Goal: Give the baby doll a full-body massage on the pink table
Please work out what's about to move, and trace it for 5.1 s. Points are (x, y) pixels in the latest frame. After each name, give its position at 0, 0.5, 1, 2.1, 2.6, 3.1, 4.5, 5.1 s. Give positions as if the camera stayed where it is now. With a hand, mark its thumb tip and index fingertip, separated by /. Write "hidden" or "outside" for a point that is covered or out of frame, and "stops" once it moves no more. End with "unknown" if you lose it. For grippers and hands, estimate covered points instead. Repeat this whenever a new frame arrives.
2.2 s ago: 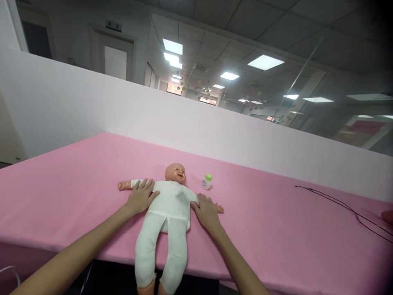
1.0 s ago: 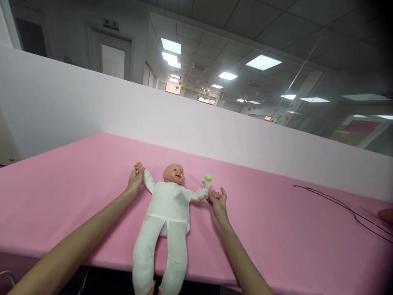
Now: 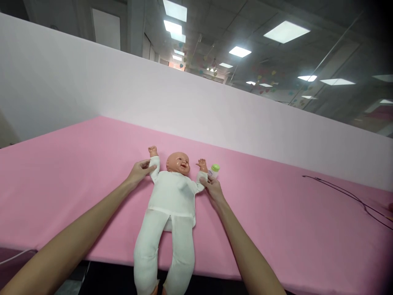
left hand: (157, 167)/(156, 166) (156, 176)/(157, 174) (157, 171)/(155, 173) (155, 182)/(155, 179) (157, 166)/(151, 176) (156, 180)/(157, 178) (157, 171)/(154, 173) (157, 178)/(156, 174)
right hand: (199, 178)/(199, 174) (197, 193)/(194, 186) (196, 184)/(195, 182) (195, 196)/(194, 192) (194, 181)/(193, 186) (193, 193)/(191, 187) (193, 187)/(190, 183) (192, 195)/(189, 190)

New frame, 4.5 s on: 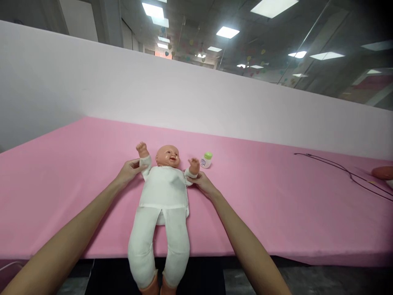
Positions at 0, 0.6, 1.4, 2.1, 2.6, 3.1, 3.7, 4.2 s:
left hand: (148, 166)/(146, 169) (149, 173)/(148, 169) (148, 163)/(147, 166) (149, 164)/(147, 167) (149, 163)/(147, 167) (149, 180)/(151, 174) (148, 162)/(144, 153) (149, 167)/(149, 162)
right hand: (186, 178)/(184, 174) (186, 184)/(183, 181) (186, 186)/(181, 177) (183, 185)/(180, 178) (184, 179)/(181, 174) (185, 183)/(182, 179) (185, 177)/(183, 174) (184, 178)/(182, 174)

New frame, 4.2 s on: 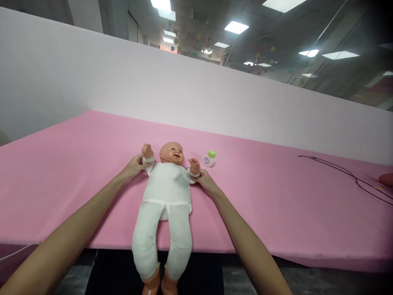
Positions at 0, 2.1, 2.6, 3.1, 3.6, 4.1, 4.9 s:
right hand: (188, 175)/(186, 171) (212, 160)/(211, 166) (197, 169)/(198, 174) (212, 159)/(213, 165) (200, 163)/(202, 169) (207, 159)/(207, 166) (209, 159)/(209, 166)

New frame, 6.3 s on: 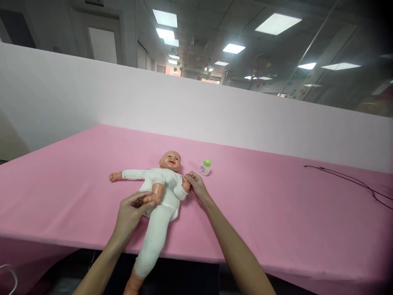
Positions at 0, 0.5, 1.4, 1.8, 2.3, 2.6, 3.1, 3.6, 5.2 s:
left hand: (155, 202)/(153, 195) (104, 285)/(106, 268) (102, 265)/(103, 250) (149, 195)/(147, 189) (100, 277)/(105, 259) (131, 211)/(130, 203) (103, 260)/(106, 244) (141, 200)/(140, 193) unknown
right hand: (185, 174)/(190, 181) (194, 170)/(195, 174) (195, 171)/(197, 175) (185, 174)/(190, 181) (190, 172)/(191, 177) (186, 173)/(190, 180) (199, 168)/(200, 172) (181, 176)/(188, 182) (204, 175)/(205, 179)

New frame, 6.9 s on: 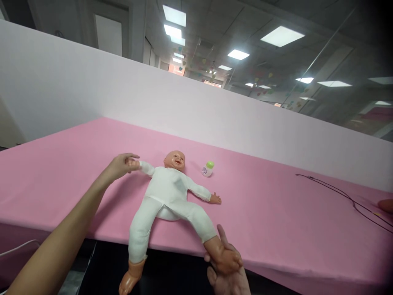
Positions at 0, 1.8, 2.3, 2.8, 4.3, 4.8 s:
left hand: (143, 166)/(140, 158) (157, 163)/(155, 163) (143, 154)/(144, 160) (161, 167)/(156, 169) (148, 156)/(147, 163) (161, 166)/(158, 166)
right hand: (229, 269)/(218, 237) (179, 255)/(177, 232) unknown

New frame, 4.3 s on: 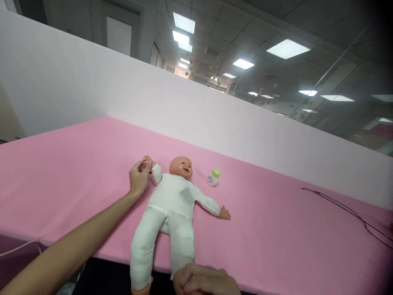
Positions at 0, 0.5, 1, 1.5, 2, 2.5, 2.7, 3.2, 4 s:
left hand: (152, 162)/(151, 169) (166, 174)/(162, 173) (154, 163)/(152, 168) (145, 159)/(145, 167) (169, 180)/(166, 178) (161, 169)/(157, 172) (170, 184)/(168, 180) (156, 164)/(154, 169) (147, 159)/(146, 167)

